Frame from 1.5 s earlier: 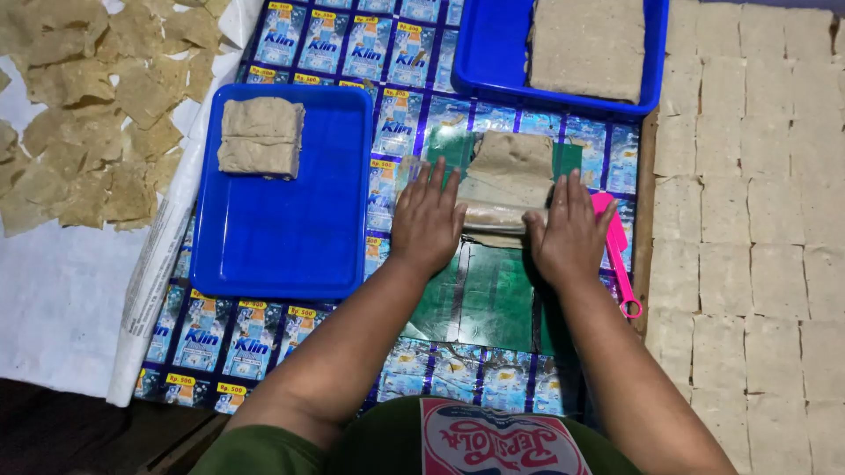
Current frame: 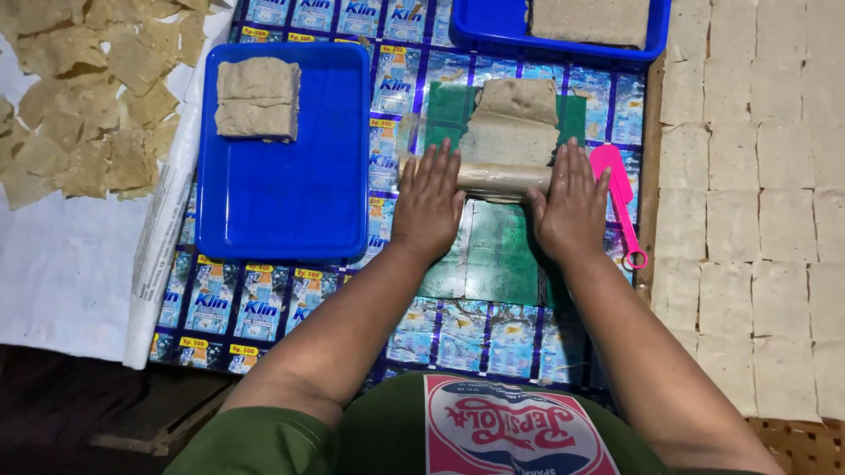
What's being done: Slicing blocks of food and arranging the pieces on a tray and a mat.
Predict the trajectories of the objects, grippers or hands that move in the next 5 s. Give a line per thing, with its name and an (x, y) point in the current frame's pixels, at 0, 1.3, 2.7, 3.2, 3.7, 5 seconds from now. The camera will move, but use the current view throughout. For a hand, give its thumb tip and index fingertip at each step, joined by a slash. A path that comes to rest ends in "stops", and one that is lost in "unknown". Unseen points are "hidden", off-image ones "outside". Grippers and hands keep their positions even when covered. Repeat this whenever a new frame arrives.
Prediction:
plastic-wrapped rolling pin: (499, 178) (501, 149) (417, 155) (415, 153) (413, 150) (403, 148)
pink plastic spatula: (619, 201) (619, 201) (643, 181) (609, 164) (573, 159) (479, 256)
beige dough sheet: (512, 139) (509, 148) (513, 157) stops
left hand: (462, 194)/(454, 149) (484, 136)/(471, 90) (431, 239)/(428, 206) (429, 238)/(426, 205) (428, 237)/(424, 203) (422, 237)/(417, 202)
right hand: (532, 190)/(567, 147) (533, 138)/(565, 89) (619, 182)/(621, 179) (588, 167)/(589, 164) (557, 164)/(553, 161) (474, 241)/(491, 236)

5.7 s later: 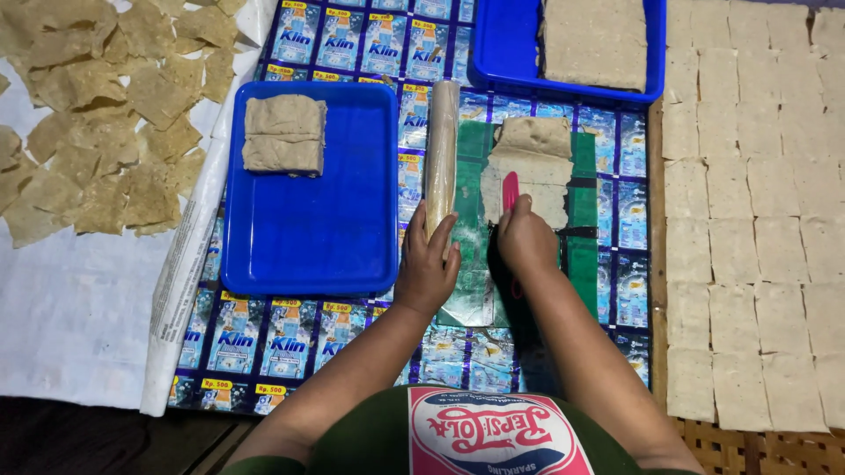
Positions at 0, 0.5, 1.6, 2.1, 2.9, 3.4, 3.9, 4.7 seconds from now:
pink plastic spatula: (512, 227) (565, 261) (564, 280) (632, 231) (574, 223) (564, 221) (606, 273) (582, 235)
right hand: (507, 211)/(523, 207) (562, 248)/(577, 246) (561, 263)/(576, 259) (617, 233)/(613, 227) (563, 231)/(557, 223) (547, 230)/(545, 221) (576, 250)/(604, 255) (582, 227)/(595, 230)

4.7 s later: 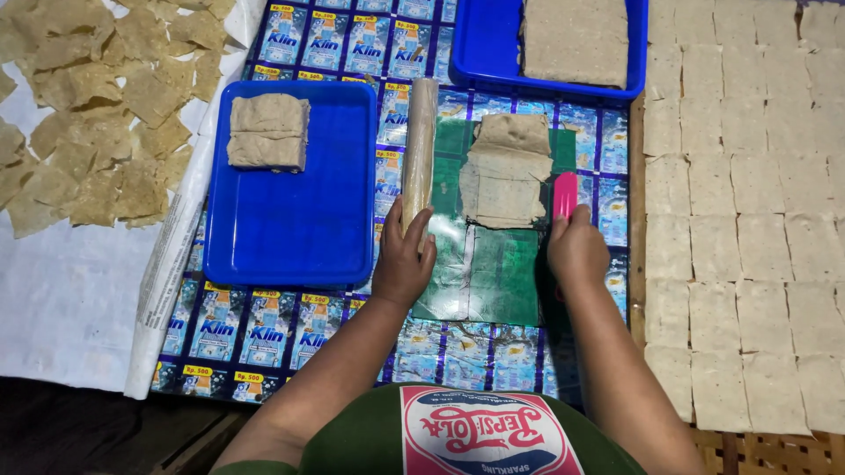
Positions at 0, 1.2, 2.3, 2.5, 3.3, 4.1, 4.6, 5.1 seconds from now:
pink plastic spatula: (562, 224) (591, 231) (517, 261) (547, 270) (585, 223) stops
thin square dough slice: hidden hidden hidden hidden (522, 195) (467, 177) (478, 201) (513, 223)
left hand: (430, 239)/(429, 208) (430, 240)/(430, 209) (430, 240)/(428, 209) (430, 240)/(428, 208) (525, 218)/(522, 192) (450, 179)/(457, 172) (475, 198)/(483, 188) (499, 212)/(513, 211)
right hand: (562, 216)/(576, 219) (582, 230)/(586, 227) (511, 260)/(512, 251) (531, 272)/(518, 249) (553, 212)/(572, 219) (522, 207)/(518, 192) (495, 217)/(484, 208) (572, 219)/(524, 214)

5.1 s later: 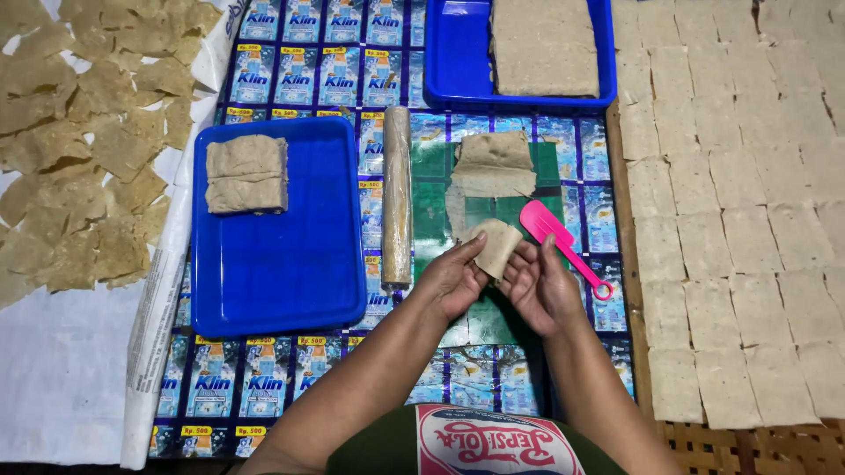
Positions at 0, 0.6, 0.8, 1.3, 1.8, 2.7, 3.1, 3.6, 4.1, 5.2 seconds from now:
pink plastic spatula: (565, 247) (565, 247) (565, 247) (565, 247) (565, 247) (565, 247) (565, 247) (565, 247) (577, 245) (520, 221)
thin square dough slice: (495, 247) (595, 297) (673, 330) outside outside outside outside outside outside hidden
left hand: (481, 235)/(493, 232) (525, 253)/(555, 263) (585, 277)/(610, 290) (665, 355)/(679, 325) (647, 354)/(663, 321) (647, 356)/(662, 319) (648, 353)/(663, 317) (651, 368)/(674, 335) (474, 297)/(454, 260) (469, 291)/(455, 255)
right hand: (551, 236)/(504, 236) (614, 285)/(601, 273) (669, 306)/(660, 295) outside outside outside outside outside (575, 269)/(583, 250) (531, 233)/(511, 211)

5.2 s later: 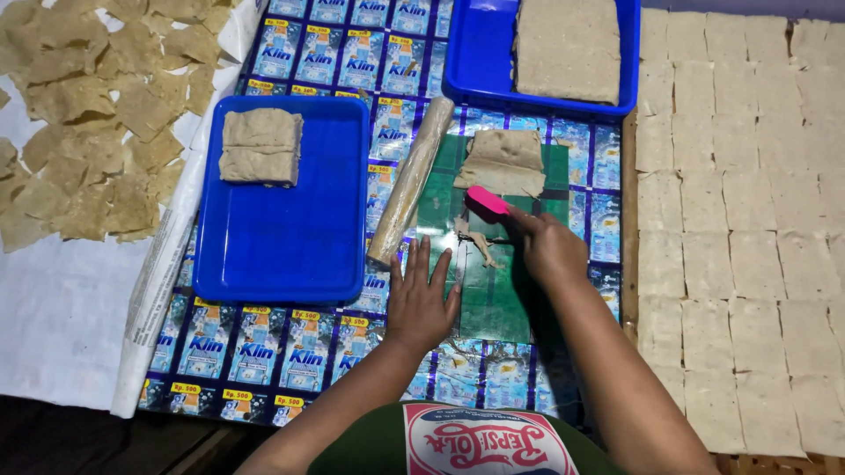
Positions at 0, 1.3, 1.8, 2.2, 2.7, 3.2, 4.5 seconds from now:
plastic-wrapped rolling pin: (411, 181) (411, 181) (414, 156) (393, 158) stops
pink plastic spatula: (518, 220) (590, 171) (551, 136) (542, 176) (561, 187) (523, 193) (599, 213)
beige dough sheet: (502, 164) (502, 164) (508, 147) (503, 136) (502, 174) (518, 164) (508, 168)
left hand: (456, 286)/(447, 248) (456, 278)/(449, 243) (448, 165)/(456, 128) (474, 184)/(478, 155) (462, 196)/(464, 174) (498, 186)/(493, 133) (454, 186)/(450, 136)
right hand: (528, 234)/(510, 209) (598, 180)/(594, 167) (568, 145)/(554, 124) (574, 186)/(539, 164) (583, 206)/(565, 173) (529, 210)/(515, 170) (601, 237)/(598, 204)

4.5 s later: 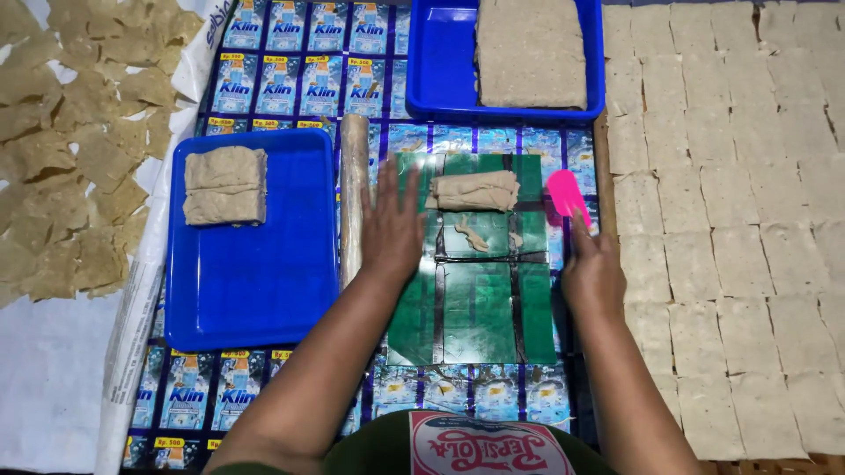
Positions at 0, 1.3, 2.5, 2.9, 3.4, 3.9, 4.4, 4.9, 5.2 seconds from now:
plastic-wrapped rolling pin: (353, 203) (467, 195) (465, 186) (458, 189) (460, 191) (456, 208) (459, 232) (454, 234) (452, 203)
pink plastic spatula: (581, 220) (570, 295) (570, 295) (570, 295) (570, 295) hidden hidden hidden hidden
beige dough sheet: (474, 191) (467, 177) (463, 171) (458, 179) (461, 181) (460, 186) (462, 199) (456, 208) (456, 204)
left hand: (422, 213)/(412, 165) (444, 216)/(423, 184) (414, 160)/(410, 121) (410, 163)/(409, 127) (406, 167)/(403, 124) (413, 198)/(406, 170) (412, 250)/(407, 215) (418, 242)/(401, 208) (414, 177)/(397, 148)
right hand: (578, 251)/(571, 218) (512, 159)/(520, 176) (514, 150)/(512, 130) (498, 156)/(502, 112) (498, 155)/(512, 112) (497, 187)/(514, 154) (501, 235)/(523, 196) (486, 231)/(513, 192) (481, 168)/(498, 134)

